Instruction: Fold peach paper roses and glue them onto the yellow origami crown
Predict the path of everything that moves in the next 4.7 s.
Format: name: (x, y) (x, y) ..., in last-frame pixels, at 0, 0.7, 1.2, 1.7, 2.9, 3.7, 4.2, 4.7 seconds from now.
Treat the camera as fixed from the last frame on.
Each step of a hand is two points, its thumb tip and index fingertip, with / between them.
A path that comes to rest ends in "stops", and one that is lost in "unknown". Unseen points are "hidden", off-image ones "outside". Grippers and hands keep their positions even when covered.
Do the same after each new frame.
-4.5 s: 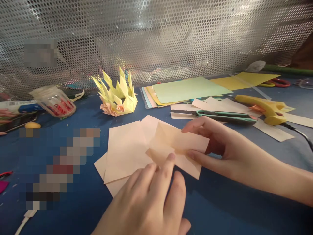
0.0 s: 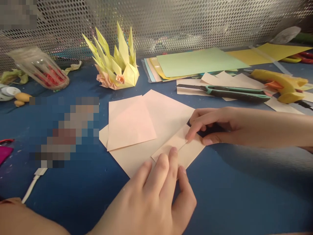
small creased peach paper: (178, 150) (179, 157) (184, 161) (186, 162) (178, 163) (185, 169) (190, 171) (185, 162)
left hand: (167, 190)/(181, 171) (159, 154)/(177, 170) unknown
right hand: (198, 144)/(186, 143) (194, 142)/(185, 148) (192, 139)/(185, 145) (206, 184)/(183, 159) (211, 204)/(189, 177) (217, 209)/(187, 171) outside/(190, 179) (241, 197)/(204, 182)

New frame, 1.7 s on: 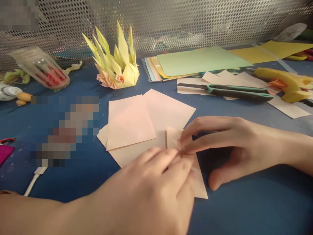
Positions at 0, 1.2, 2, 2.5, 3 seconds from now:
small creased peach paper: (186, 162) (178, 163) (185, 169) (190, 171) (185, 163)
left hand: (185, 186)/(196, 178) (168, 205)/(180, 168) (169, 228)/(187, 171) (176, 225)/(191, 171) (177, 215)/(181, 158)
right hand: (206, 185)/(182, 159) (211, 206)/(189, 178) (217, 211)/(186, 171) outside/(190, 179) (242, 199)/(204, 183)

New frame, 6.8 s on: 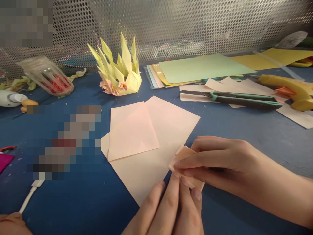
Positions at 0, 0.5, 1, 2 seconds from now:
right hand: (185, 171)/(173, 171) (192, 162)/(183, 166) (189, 158)/(175, 155) (187, 156)/(180, 144)

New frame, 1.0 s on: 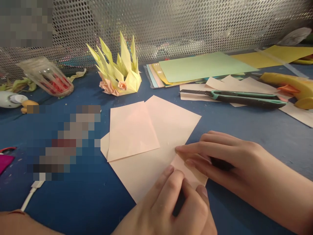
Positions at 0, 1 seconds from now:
right hand: (190, 158)/(176, 155) (187, 156)/(181, 144)

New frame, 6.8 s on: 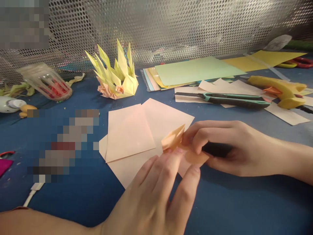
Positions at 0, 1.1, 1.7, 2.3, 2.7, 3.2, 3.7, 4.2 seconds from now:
small creased peach paper: (184, 149) (182, 157) (182, 156) (179, 153) (182, 155) (177, 152) (176, 152) (178, 151)
left hand: (184, 199)/(194, 164) (186, 204)/(193, 173) (184, 203)/(191, 184) (186, 201)/(191, 185) (191, 208)/(191, 183) (195, 207)/(192, 185) (193, 215)/(189, 179) (179, 198)/(189, 172)
right hand: (201, 151)/(199, 158) (202, 156)/(195, 169) (201, 163)/(206, 167) (198, 165)/(184, 167) (200, 174)/(202, 180) (186, 165)/(190, 172) (181, 163)/(182, 164) (186, 146)/(190, 148)

